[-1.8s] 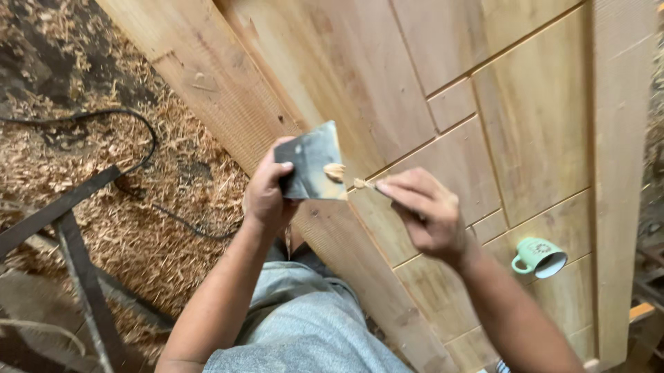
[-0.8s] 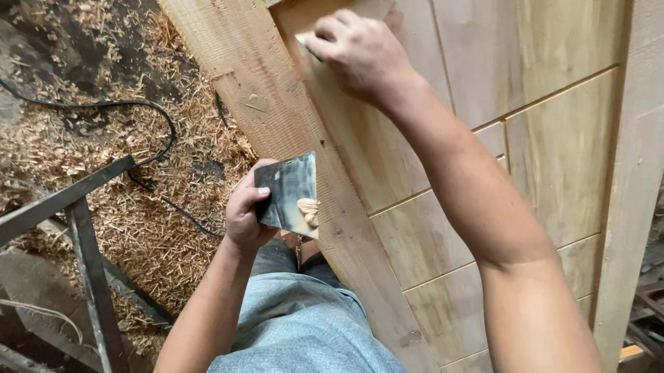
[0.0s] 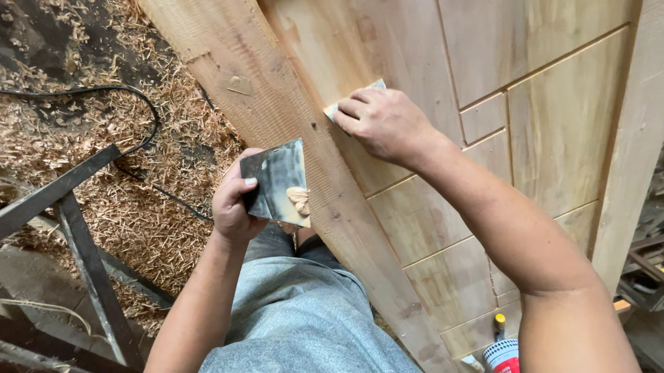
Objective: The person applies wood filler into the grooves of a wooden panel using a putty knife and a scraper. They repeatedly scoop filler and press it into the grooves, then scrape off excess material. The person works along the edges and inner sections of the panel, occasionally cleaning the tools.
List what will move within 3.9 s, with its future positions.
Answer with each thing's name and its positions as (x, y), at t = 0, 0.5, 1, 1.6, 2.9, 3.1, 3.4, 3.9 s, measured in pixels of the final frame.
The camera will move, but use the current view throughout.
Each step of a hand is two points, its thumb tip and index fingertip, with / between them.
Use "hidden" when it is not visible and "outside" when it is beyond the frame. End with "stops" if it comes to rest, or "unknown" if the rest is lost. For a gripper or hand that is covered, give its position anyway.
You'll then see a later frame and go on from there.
large dark metal scraper plate: (276, 183) (287, 195) (315, 160) (247, 144) (254, 155) (257, 159) (255, 164) (258, 177)
small shiny metal putty scraper: (355, 103) (384, 166) (366, 196) (360, 12) (343, 33) (329, 27) (345, 72) (368, 133)
left hand: (250, 179)/(270, 156) (264, 190)/(281, 169) (294, 158)/(307, 132) (224, 136)/(239, 115) (235, 144)/(245, 132) (236, 148)/(247, 135) (233, 155)/(246, 141) (237, 168)/(250, 157)
right hand: (353, 124)/(335, 111) (383, 190)/(372, 172) (375, 220)/(364, 199) (356, 39)/(344, 10) (332, 75)/(328, 41) (323, 64)/(312, 26) (340, 113)/(327, 81) (365, 169)/(351, 141)

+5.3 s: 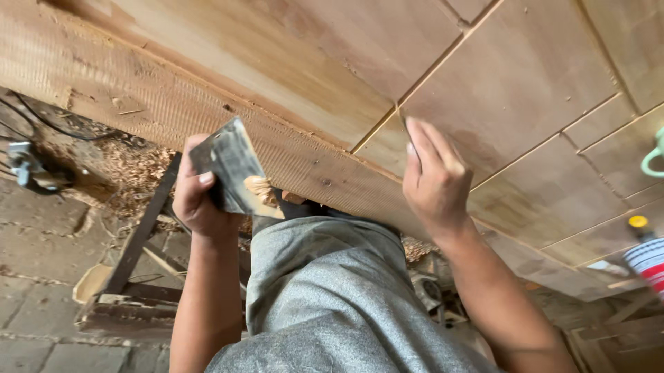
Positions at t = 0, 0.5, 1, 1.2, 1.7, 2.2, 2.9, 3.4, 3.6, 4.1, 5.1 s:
large dark metal scraper plate: (234, 171) (225, 145) (179, 126) (168, 122) (158, 129) (163, 117) (70, 66) (43, 51) outside outside outside
small shiny metal putty scraper: (406, 126) (334, 151) (328, 162) (319, 176) (309, 141) (309, 147) (266, 122) (262, 108) (221, 66) (132, 50) (121, 116)
left hand: (205, 178)/(216, 155) (189, 134)/(213, 114) (140, 105)/(177, 96) (128, 99)/(165, 88) (113, 111)/(152, 96) (118, 104)/(157, 86) (7, 41)/(61, 27) outside/(29, 9) outside outside outside
right hand: (410, 144)/(405, 123) (340, 174)/(329, 133) (346, 173)/(322, 149) (354, 175)/(321, 168) (326, 154)/(304, 127) (337, 153)/(306, 149) (285, 134)/(256, 109) (280, 116)/(255, 100) (240, 84)/(221, 49) (155, 70)/(124, 26) (146, 129)/(121, 99)

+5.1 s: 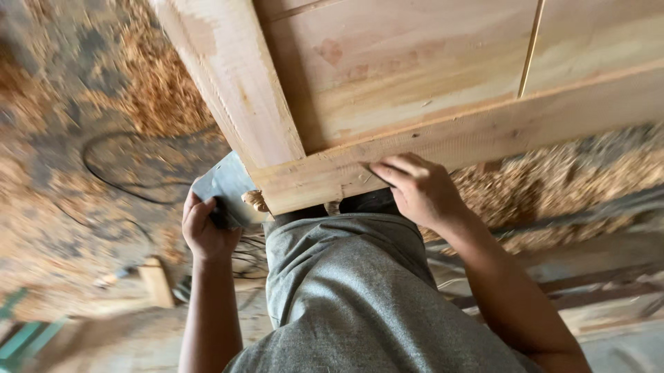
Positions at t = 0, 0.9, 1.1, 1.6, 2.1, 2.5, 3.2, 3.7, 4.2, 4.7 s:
large dark metal scraper plate: (230, 193) (262, 42) (269, 13) (313, 45) (358, 54) (362, 24) (389, 57) (393, 27) outside outside
small shiny metal putty scraper: (380, 174) (359, 171) (362, 162) (344, 142) (365, 94) (362, 125) (357, 116) (335, 129) (311, 118) (323, 137)
left hand: (210, 202)/(215, 177) (238, 24)/(257, 14) outside (299, 22)/(312, 28) (355, 24)/(364, 35) (356, 3)/(369, 11) (382, 29)/(394, 39) (390, 1)/(403, 12) outside outside
right hand: (393, 172)/(375, 166) (360, 176)/(363, 167) (364, 168)/(368, 161) (346, 147)/(351, 130) (358, 90)/(356, 81) (364, 132)/(364, 111) (329, 126)/(343, 107) (340, 130)/(339, 117) (313, 132)/(312, 121) (325, 138)/(321, 131)

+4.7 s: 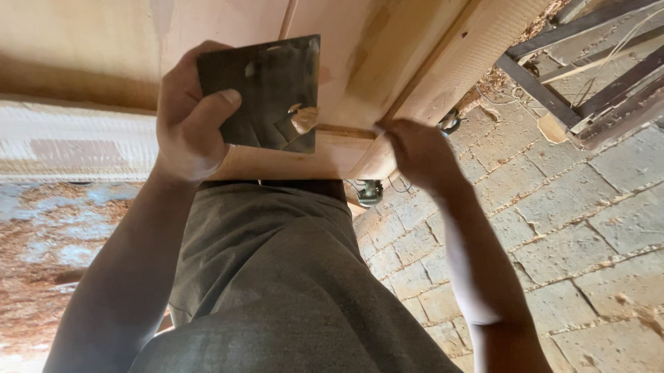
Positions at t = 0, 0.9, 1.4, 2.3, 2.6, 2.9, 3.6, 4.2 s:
large dark metal scraper plate: (262, 94) (274, 171) (288, 176) (273, 144) (310, 132) (291, 98) (242, 108) (225, 108)
small shiny metal putty scraper: (382, 128) (383, 125) (398, 128) (358, 138) (357, 164) (362, 151) (344, 149) (321, 141)
left hand: (228, 96)/(246, 67) (256, 185)/(257, 159) (268, 191)/(271, 167) (252, 157)/(254, 127) (287, 130)/(297, 119) (274, 104)/(283, 85) (213, 118)/(223, 94) (194, 117)/(206, 94)
right hand: (385, 131)/(376, 122) (389, 147)/(372, 133) (407, 147)/(389, 135) (376, 153)/(365, 135) (368, 174)/(354, 162) (370, 157)/(354, 147) (358, 146)/(339, 138) (340, 143)/(321, 135)

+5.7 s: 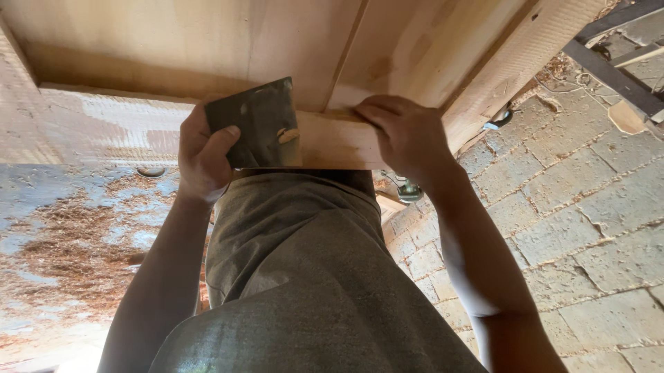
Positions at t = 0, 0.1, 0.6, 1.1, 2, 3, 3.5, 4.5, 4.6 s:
large dark metal scraper plate: (255, 124) (256, 122) (271, 122) (307, 131) (317, 146) (290, 147) (259, 128) (123, 93) (108, 95)
small shiny metal putty scraper: (363, 116) (372, 99) (372, 138) (391, 135) (415, 136) (367, 119) (327, 140) (308, 122) (318, 126)
left hand: (231, 129)/(242, 105) (231, 128)/(241, 105) (246, 127)/(260, 102) (287, 133)/(297, 107) (297, 154)/(302, 130) (269, 160)/(273, 132) (229, 128)/(250, 113) (72, 104)/(84, 71) (53, 108)/(65, 74)
right hand: (370, 118)/(353, 106) (381, 108)/(370, 89) (379, 141)/(364, 130) (405, 139)/(390, 122) (415, 140)/(404, 131) (374, 129)/(362, 113) (342, 140)/(321, 132) (326, 128)/(301, 115) (326, 126)/(305, 117)

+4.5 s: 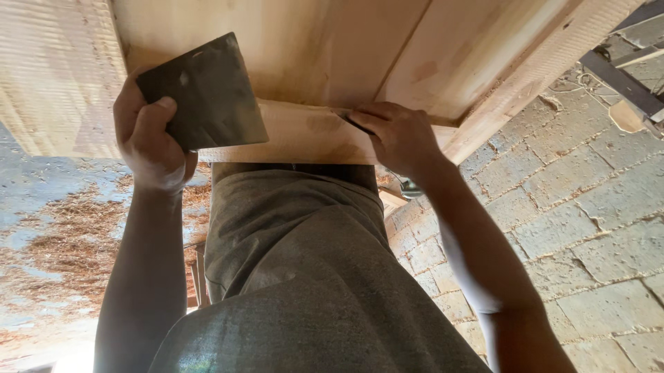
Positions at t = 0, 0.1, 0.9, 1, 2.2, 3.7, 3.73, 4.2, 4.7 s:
large dark metal scraper plate: (204, 95) (193, 97) (149, 98) (130, 100) (111, 130) (218, 145) (223, 147) (187, 136) (84, 146)
small shiny metal putty scraper: (355, 121) (364, 126) (326, 117) (315, 100) (241, 101) (299, 146) (306, 144) (305, 182) (163, 78)
left hand: (162, 105)/(174, 75) (147, 109)/(159, 78) (98, 113)/(117, 88) (83, 116)/(100, 90) (70, 151)/(74, 118) (215, 171)/(195, 158) (214, 169)/(203, 152) (178, 161)/(171, 149) (93, 171)/(65, 168)
right hand: (371, 127)/(349, 115) (372, 126)/(352, 117) (330, 111)/(315, 110) (322, 99)/(308, 98) (245, 105)/(231, 97) (305, 154)/(289, 133) (308, 154)/(288, 138) (312, 179)/(286, 180) (185, 85)/(168, 67)

